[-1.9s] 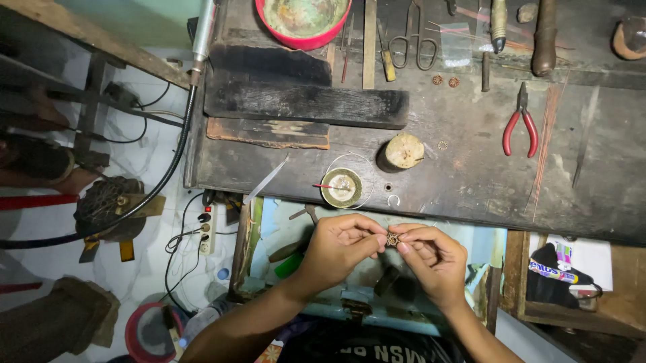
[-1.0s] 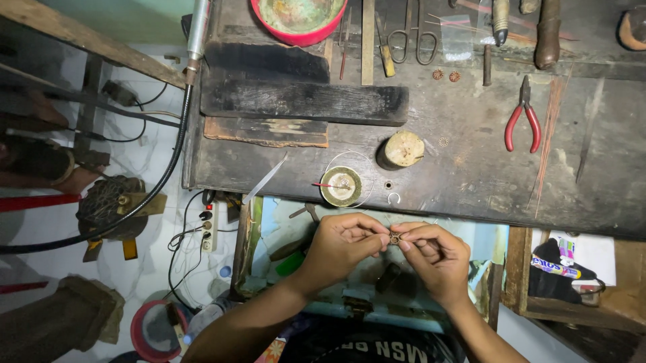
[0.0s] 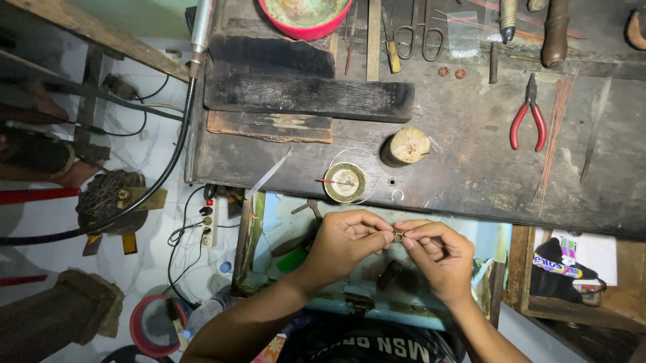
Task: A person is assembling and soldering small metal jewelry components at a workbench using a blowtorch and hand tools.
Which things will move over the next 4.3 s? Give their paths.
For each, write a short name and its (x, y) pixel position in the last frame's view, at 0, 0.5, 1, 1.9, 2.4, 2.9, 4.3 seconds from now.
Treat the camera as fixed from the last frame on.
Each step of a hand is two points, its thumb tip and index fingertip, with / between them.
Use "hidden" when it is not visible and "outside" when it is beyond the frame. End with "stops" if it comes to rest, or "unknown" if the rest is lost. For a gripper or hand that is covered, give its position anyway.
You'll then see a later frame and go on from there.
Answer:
right hand: (406, 242)/(408, 239) (407, 243)/(408, 239) (404, 246)/(411, 239) (396, 253)/(403, 235) (406, 246)/(405, 243) stops

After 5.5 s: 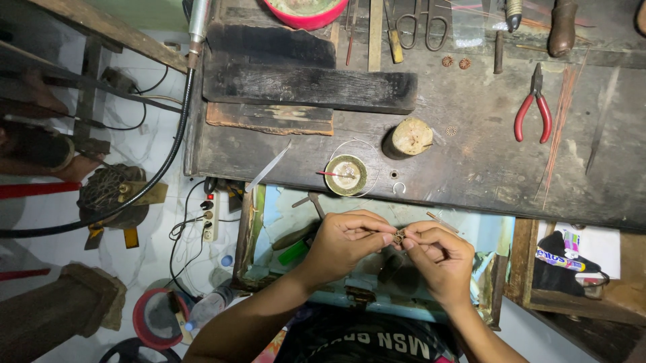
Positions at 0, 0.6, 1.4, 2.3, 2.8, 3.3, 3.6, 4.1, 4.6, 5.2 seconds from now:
small flower-shaped metal jewelry piece: (399, 237) (399, 237) (397, 236) (394, 239) (396, 240) (396, 240) (393, 240) (371, 224) (312, 138) (313, 78)
left hand: (391, 239)/(395, 233) (391, 239)/(395, 231) (390, 239)/(390, 229) (387, 243)/(390, 235) (389, 243)/(390, 236) (388, 243)/(390, 236) (386, 244)/(387, 234) (351, 221)/(356, 215) (327, 220)/(335, 222) (329, 225)/(337, 228)
right hand: (406, 241)/(411, 247) (406, 241)/(411, 247) (399, 254)/(406, 235) (400, 250)/(400, 237) (395, 254)/(397, 234) (392, 249)/(395, 232) (390, 251)/(392, 231) (373, 235)/(370, 215) (310, 150)/(310, 131) (311, 86)/(316, 74)

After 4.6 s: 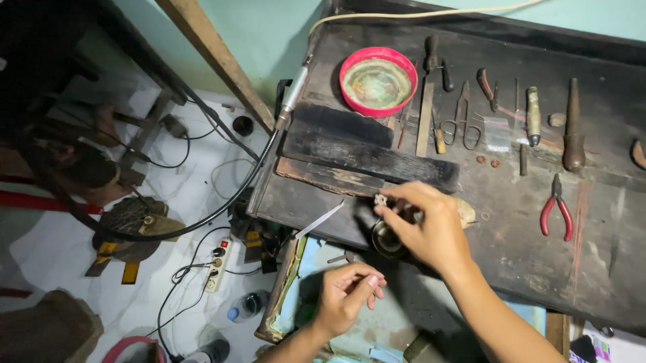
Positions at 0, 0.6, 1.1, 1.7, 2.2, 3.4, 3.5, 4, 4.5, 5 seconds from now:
small flower-shaped metal jewelry piece: (381, 201) (376, 156) stops
left hand: (376, 276)/(381, 281) (378, 282)/(383, 286) (379, 283)/(384, 286) (381, 283)/(387, 285) (381, 283)/(387, 285) (382, 284)/(387, 285) (382, 283)/(387, 284) (382, 283)/(388, 284) (383, 282)/(388, 285) (378, 329)/(380, 319)
right hand: (377, 210)/(379, 195) (373, 161)/(379, 153) (372, 163)/(377, 152) (371, 164)/(377, 151) (371, 162)/(376, 149) (372, 163)/(377, 151) (372, 163)/(377, 151) (372, 163)/(378, 151) (371, 165)/(378, 150) (426, 288)/(422, 277)

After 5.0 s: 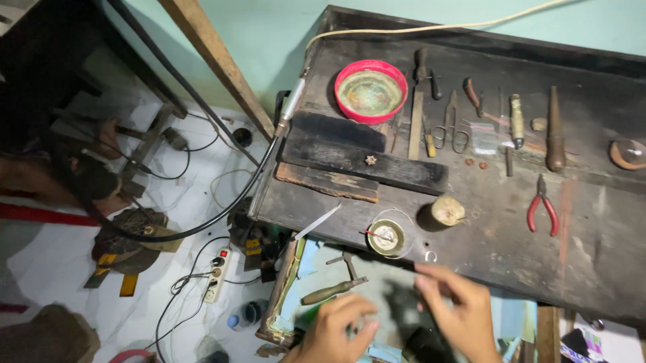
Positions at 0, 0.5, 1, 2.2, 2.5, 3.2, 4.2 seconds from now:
light blue workbench drawer: (396, 311) (395, 309) (398, 305) (393, 271) (407, 286) stops
metal blowtorch with hose: hidden hidden hidden hidden hidden (105, 239) (325, 267)
left hand: (375, 322)/(378, 313) outside/(347, 362) (370, 354)/(354, 345) (247, 157)/(246, 146) (235, 156)/(235, 146) (87, 222)/(80, 210) (333, 281)/(342, 286)
right hand: (420, 283)/(417, 272) (437, 362)/(436, 352) (447, 342)/(444, 344) (446, 274)/(449, 281) (442, 278)/(444, 285) (444, 282)/(447, 287) (337, 332)/(343, 341)

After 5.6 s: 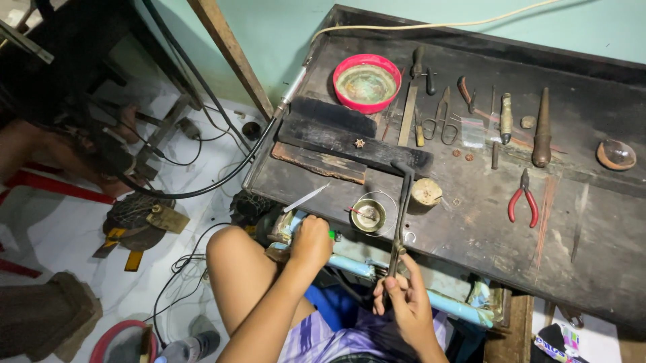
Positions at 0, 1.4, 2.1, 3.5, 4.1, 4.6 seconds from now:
metal blowtorch with hose: (398, 242) (367, 226) (354, 232) (344, 220) (325, 196) (320, 190)
green lighter: (329, 235) (353, 171) (338, 181) (312, 206) stops
left hand: (331, 241)/(323, 236) (362, 148)/(362, 181) (344, 162)/(355, 185) (333, 247)/(334, 233) (316, 213)/(323, 191) (312, 206)/(319, 182)
right hand: (389, 281)/(396, 253) (349, 268)/(377, 228) (339, 272)/(363, 231) (331, 253)/(359, 211) (443, 224)/(450, 212) (464, 235)/(465, 229)

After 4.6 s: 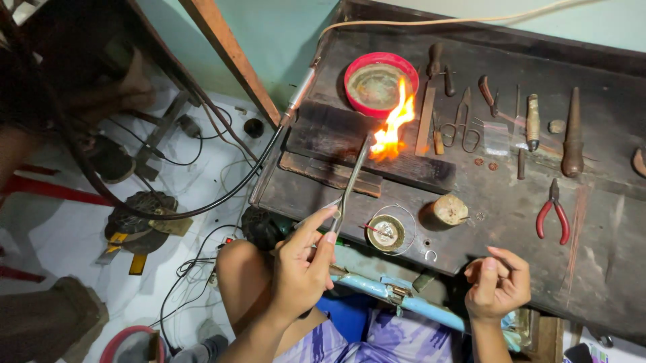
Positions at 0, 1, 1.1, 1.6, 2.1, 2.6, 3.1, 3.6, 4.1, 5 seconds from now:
metal blowtorch with hose: (337, 218) (336, 218) (334, 215) (346, 221) (334, 212) (333, 229) (351, 221) (332, 214) (335, 230) (355, 215)
left hand: (330, 236)/(336, 209) (328, 240)/(331, 217) (327, 235)/(330, 213) (337, 241)/(342, 219) (326, 231)/(331, 208) (325, 250)/(330, 227) (341, 241)/(349, 217) (323, 237)/(327, 212) (327, 252)/(330, 229) (343, 235)/(354, 213)

